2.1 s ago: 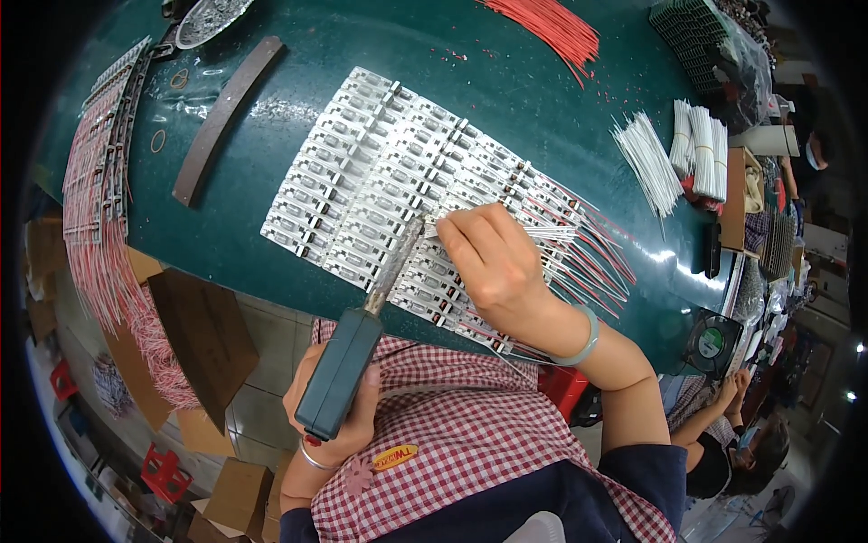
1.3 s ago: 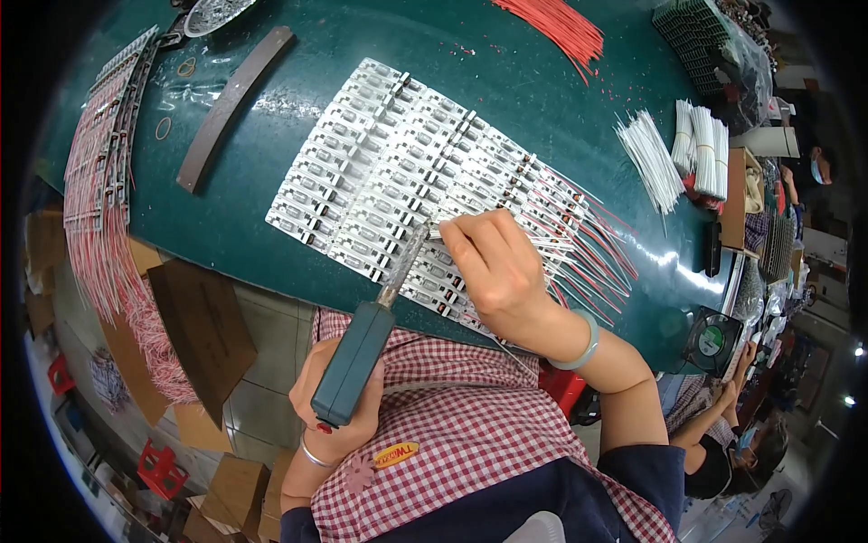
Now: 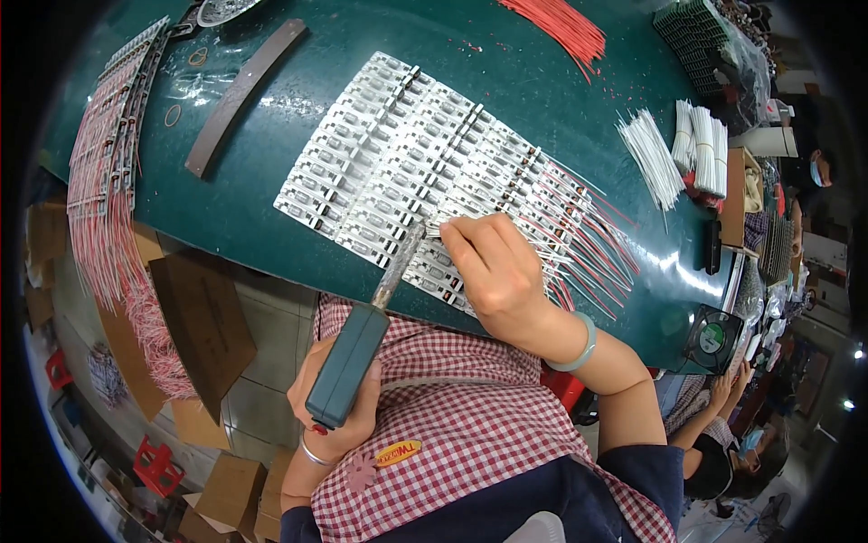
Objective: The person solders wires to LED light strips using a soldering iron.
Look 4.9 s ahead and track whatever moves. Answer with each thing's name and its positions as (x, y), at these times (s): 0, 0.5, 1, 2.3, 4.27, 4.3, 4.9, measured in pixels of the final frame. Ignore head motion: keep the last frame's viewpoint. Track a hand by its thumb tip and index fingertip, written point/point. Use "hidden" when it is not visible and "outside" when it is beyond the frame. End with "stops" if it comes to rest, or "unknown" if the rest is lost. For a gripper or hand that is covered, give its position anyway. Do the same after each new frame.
green soldering gun: (355, 349) (359, 346) (343, 355) (343, 355) (356, 353) (356, 354) (338, 360)
small bunch of white wires: (529, 242) (530, 243) (436, 235) (433, 240) (426, 246) stops
left hand: (370, 366)/(360, 349) (375, 365)/(365, 353) (366, 367)/(353, 351) (364, 372)/(351, 355) (369, 370)/(358, 358) (369, 369)/(358, 357) (359, 376)/(347, 360)
right hand: (461, 259)/(451, 225) (462, 263)/(451, 224) (460, 266)/(448, 232) (460, 262)/(444, 234) (450, 267)/(434, 243) stops

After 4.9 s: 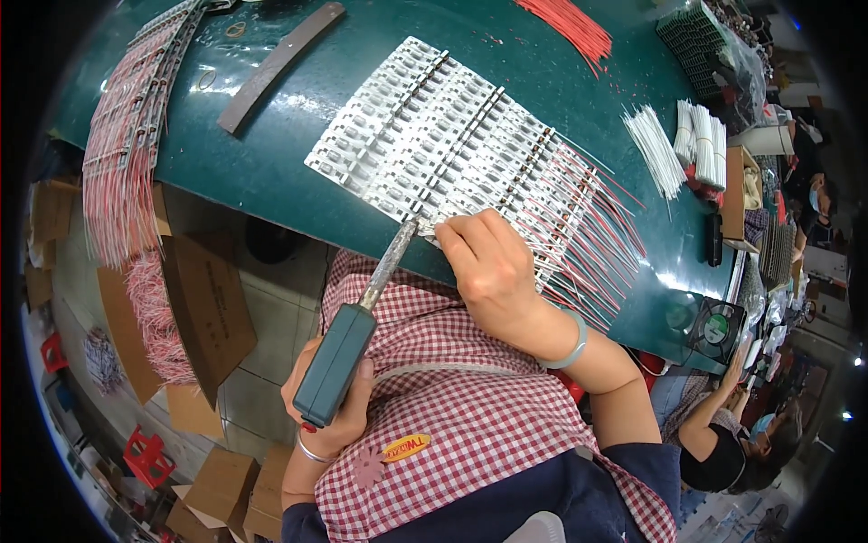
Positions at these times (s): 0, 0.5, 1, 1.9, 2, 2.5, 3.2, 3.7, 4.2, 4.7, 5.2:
green soldering gun: (342, 349) (349, 349) (355, 347) (290, 278) (282, 268) (277, 214) (287, 242) (302, 230) (396, 189) (431, 178) (415, 184)
small bunch of red wires: hidden hidden hidden hidden hidden (548, 29) (597, 57) (605, 121) (587, 159) stops
left hand: (362, 367)/(350, 349) (365, 367)/(354, 351) (370, 365)/(359, 351) (317, 303)/(295, 277) (314, 297)/(292, 268) (302, 259)/(307, 284) (319, 278)/(297, 249) (345, 269)/(308, 219) (416, 231)/(396, 187) (448, 211)/(437, 197) (440, 215)/(426, 197)
right hand: (456, 253)/(443, 225) (456, 260)/(442, 237) (455, 261)/(441, 235) (596, 104)/(599, 87) (559, 68)/(565, 54) (526, 28)/(526, 27) (543, 84)/(539, 79) (542, 116)/(533, 107) (528, 153)/(521, 117) (526, 162)/(522, 121) (524, 161)/(523, 122)

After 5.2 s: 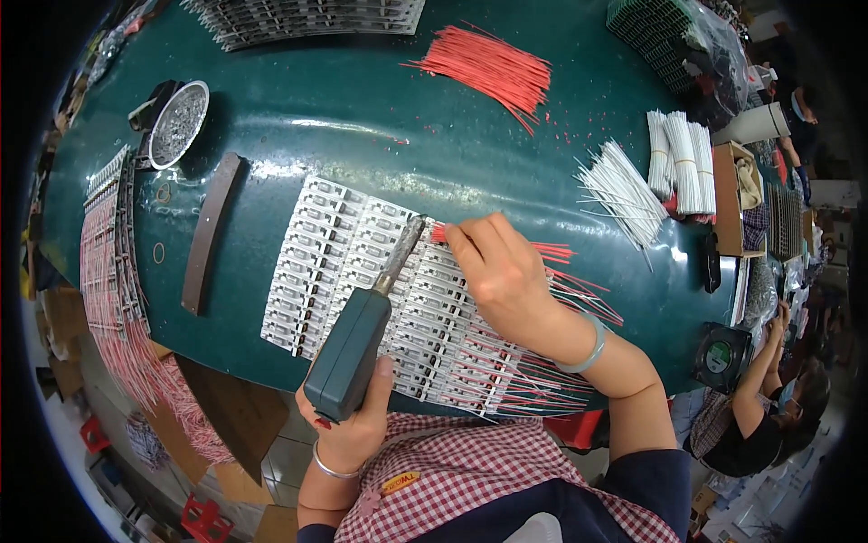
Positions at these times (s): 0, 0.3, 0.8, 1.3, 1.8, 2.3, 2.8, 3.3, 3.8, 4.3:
green soldering gun: (357, 337) (350, 346) (362, 345) (362, 347) (353, 358) (365, 357) (347, 368) (340, 372) (331, 377) (349, 370)
small bunch of red wires: (536, 250) (538, 249) (531, 260) (530, 260) (529, 271) (528, 272) (528, 271) (527, 269) (528, 283) (524, 282)
left hand: (385, 360)/(369, 346) (380, 367)/(360, 350) (383, 369)/(367, 352) (386, 369)/(372, 358) (378, 379)/(360, 361) (384, 379)/(371, 371) (377, 391)/(358, 373) (371, 394)/(347, 369) (359, 396)/(334, 372) (371, 390)/(355, 372)
right hand: (467, 266)/(456, 227) (470, 267)/(457, 229) (461, 275)/(448, 238) (458, 275)/(450, 240) (459, 284)/(447, 249) (455, 288)/(445, 249) (457, 285)/(441, 250) (455, 281)/(442, 250) (456, 296)/(443, 263) (451, 294)/(439, 263)

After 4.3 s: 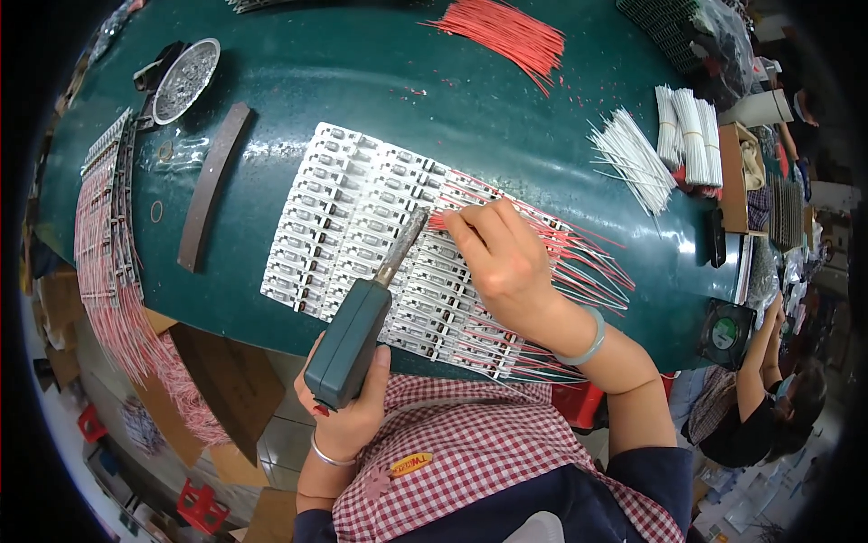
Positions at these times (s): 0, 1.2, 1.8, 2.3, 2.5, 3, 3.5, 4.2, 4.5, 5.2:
green soldering gun: (357, 327) (366, 323) (341, 342) (358, 341) (362, 341) (345, 357) (354, 351) (340, 362) (344, 364) (338, 371)
small bunch of red wires: (541, 236) (540, 236) (539, 233) (537, 250) (538, 249) (535, 248) (533, 258) (529, 257) (527, 267) (525, 269)
left hand: (380, 349)/(363, 330) (384, 346)/(372, 333) (375, 368)/(345, 335) (380, 361)/(365, 347) (383, 360)/(370, 348) (373, 375)/(355, 357) (377, 369)/(361, 355) (371, 379)/(353, 360) (368, 379)/(356, 366) (365, 385)/(350, 371)
right hand: (466, 249)/(455, 214) (462, 247)/(455, 215) (465, 251)/(457, 218) (459, 258)/(451, 229) (457, 256)/(451, 228) (458, 259)/(448, 227) (453, 267)/(445, 238) (453, 271)/(445, 241) (450, 283)/(440, 253) (449, 281)/(441, 253)

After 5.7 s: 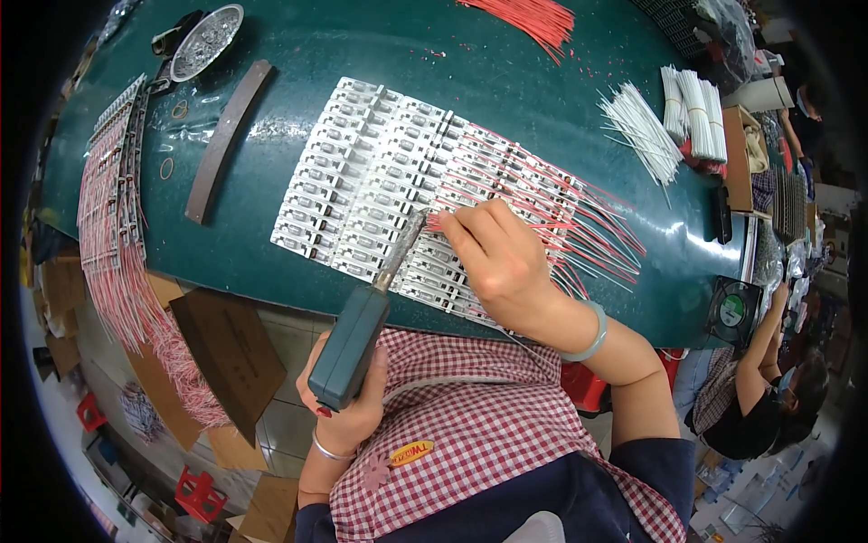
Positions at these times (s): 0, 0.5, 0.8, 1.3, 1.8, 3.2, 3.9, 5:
green soldering gun: (355, 331) (359, 330) (347, 340) (358, 342) (355, 342) (344, 356) stops
small bunch of red wires: (541, 240) (541, 241) (541, 242) (538, 252) (537, 256) (427, 242) (428, 247) (425, 259)
left hand: (376, 350)/(365, 333) (380, 352)/(368, 336) (372, 356)/(357, 338) (376, 362)/(364, 345) (377, 362)/(364, 347) (369, 370)/(356, 355) stops
right hand: (457, 244)/(451, 217) (458, 246)/(451, 214) (459, 246)/(453, 215) (456, 259)/(446, 226) (455, 258)/(448, 224) (451, 266)/(442, 237) (453, 268)/(444, 239) (454, 274)/(437, 247)

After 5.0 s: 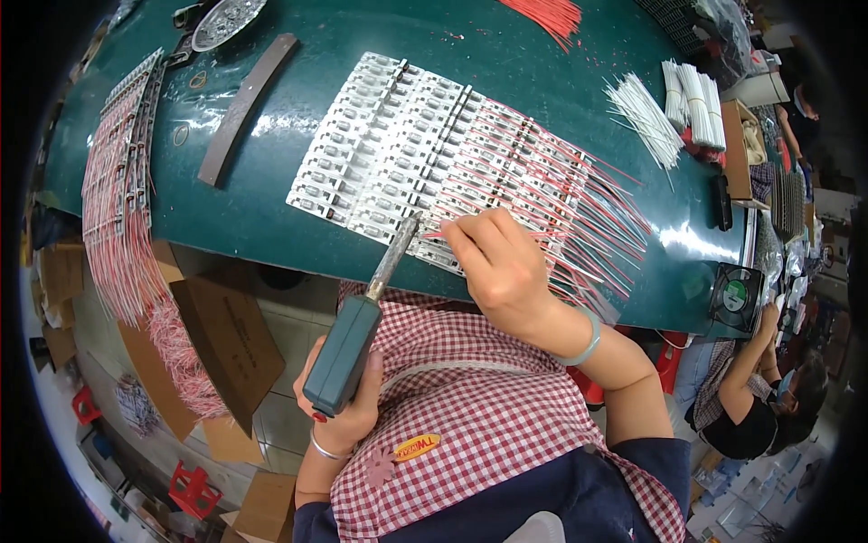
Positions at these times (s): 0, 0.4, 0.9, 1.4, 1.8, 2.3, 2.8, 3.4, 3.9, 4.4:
green soldering gun: (349, 339) (361, 335) (346, 347) (352, 348) (357, 344) (345, 355) (356, 352) (330, 355) (270, 306) (248, 282)
small bunch of red wires: (437, 233) (436, 230) (437, 229) (434, 234) (434, 233) (436, 237) (431, 243) (436, 239) (594, 124) (513, 30)
left hand: (374, 355)/(360, 337) (379, 355)/(367, 339) (371, 359)/(357, 343) (372, 363)/(360, 348) (376, 361)/(364, 347) (370, 365)/(354, 351) (375, 370)/(362, 357) (362, 370)/(341, 346) (309, 321)/(287, 299) (280, 295)/(263, 277)
right hand: (465, 251)/(450, 221) (463, 254)/(447, 220) (462, 252)/(452, 218) (456, 257)/(448, 230) (456, 256)/(449, 229) (463, 260)/(446, 236) (455, 268)/(445, 239) (457, 265)/(449, 236) (606, 141)/(594, 126) (593, 96)/(583, 66)

